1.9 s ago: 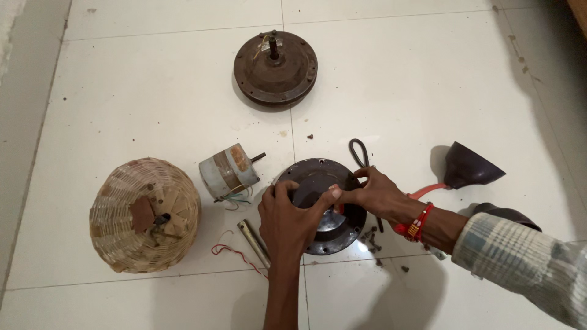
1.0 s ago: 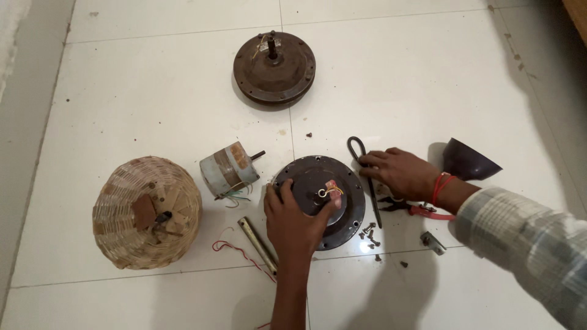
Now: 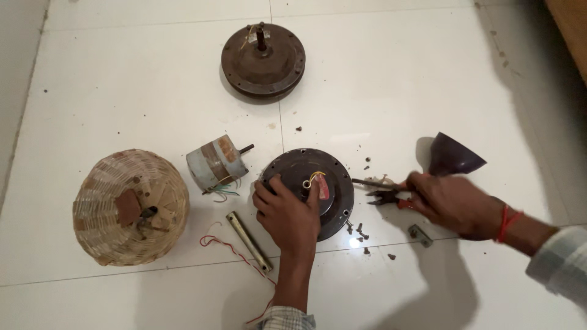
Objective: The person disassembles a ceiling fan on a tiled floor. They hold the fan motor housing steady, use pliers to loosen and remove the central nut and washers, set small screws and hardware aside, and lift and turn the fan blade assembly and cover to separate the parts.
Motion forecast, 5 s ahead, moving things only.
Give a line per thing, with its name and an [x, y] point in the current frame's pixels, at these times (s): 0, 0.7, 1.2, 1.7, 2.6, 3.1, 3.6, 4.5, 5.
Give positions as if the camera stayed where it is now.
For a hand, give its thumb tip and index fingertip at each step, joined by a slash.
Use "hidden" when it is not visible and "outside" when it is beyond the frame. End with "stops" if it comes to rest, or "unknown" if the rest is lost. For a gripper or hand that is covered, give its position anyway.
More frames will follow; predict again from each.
loop-handled metal screwdriver: [404, 188] [403, 213] [400, 202] [402, 210] [399, 219] [396, 222] [377, 219] [404, 203] [405, 206]
left hand: [318, 180]/[275, 178] [315, 182]/[268, 184] [314, 181]/[267, 184] [313, 181]/[267, 182] [315, 186]/[269, 184] [314, 187]/[272, 183] [319, 190]/[276, 184] [300, 174]/[275, 179] [293, 169]/[271, 179]
right hand: [411, 200]/[416, 193] [411, 220]/[409, 218] [410, 211]/[409, 213] [409, 215]/[408, 218] [404, 224]/[403, 222] [400, 224]/[409, 237] [376, 222]/[381, 228] [401, 209]/[410, 226] [403, 214]/[410, 219]

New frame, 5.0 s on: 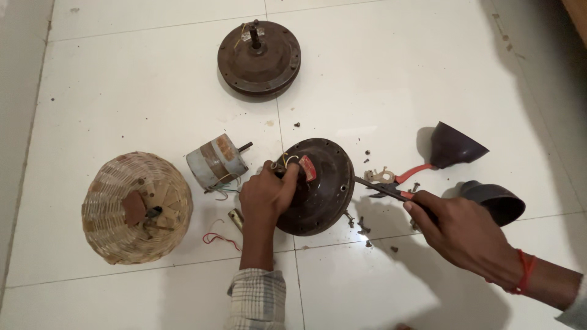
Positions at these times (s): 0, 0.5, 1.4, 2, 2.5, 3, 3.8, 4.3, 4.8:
dark round fan motor housing with red label: [313, 187] [314, 186] [316, 194] [316, 197] [304, 189] [302, 188] stops
loop-handled metal screwdriver: [407, 198] [407, 192] [414, 205] [414, 216] [403, 200] [397, 201] [400, 208] [398, 205] [398, 199]
left hand: [294, 165]/[274, 176] [294, 165]/[274, 175] [311, 177]/[281, 175] [316, 183]/[280, 178] [302, 177]/[269, 176] [300, 174]/[266, 172] [296, 171]/[264, 173] stops
right hand: [405, 206]/[413, 210] [414, 203]/[427, 203] [416, 210]/[431, 223] [409, 221]/[423, 239] [399, 212]/[404, 215] [395, 212]/[409, 231] [397, 216]/[419, 237] [394, 212]/[414, 231] [392, 206]/[403, 213]

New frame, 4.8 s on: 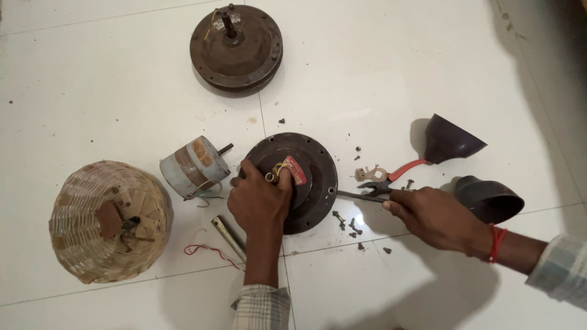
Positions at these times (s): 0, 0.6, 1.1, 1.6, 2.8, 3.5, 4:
dark round fan motor housing with red label: [290, 183] [290, 184] [287, 179] [276, 176] [278, 169] [319, 180] [314, 177]
loop-handled metal screwdriver: [391, 203] [397, 221] [387, 219] [369, 200] [384, 163] stops
left hand: [283, 168]/[250, 171] [283, 168]/[249, 171] [274, 162]/[247, 173] [246, 166]/[237, 178] [250, 154]/[241, 171] [285, 171]/[298, 194] [279, 170]/[293, 187]
right hand: [385, 203]/[397, 209] [381, 214]/[404, 233] [376, 206]/[396, 229] [359, 194]/[387, 216] [320, 193]/[315, 146] [349, 161]/[338, 153] [333, 155]/[330, 140]

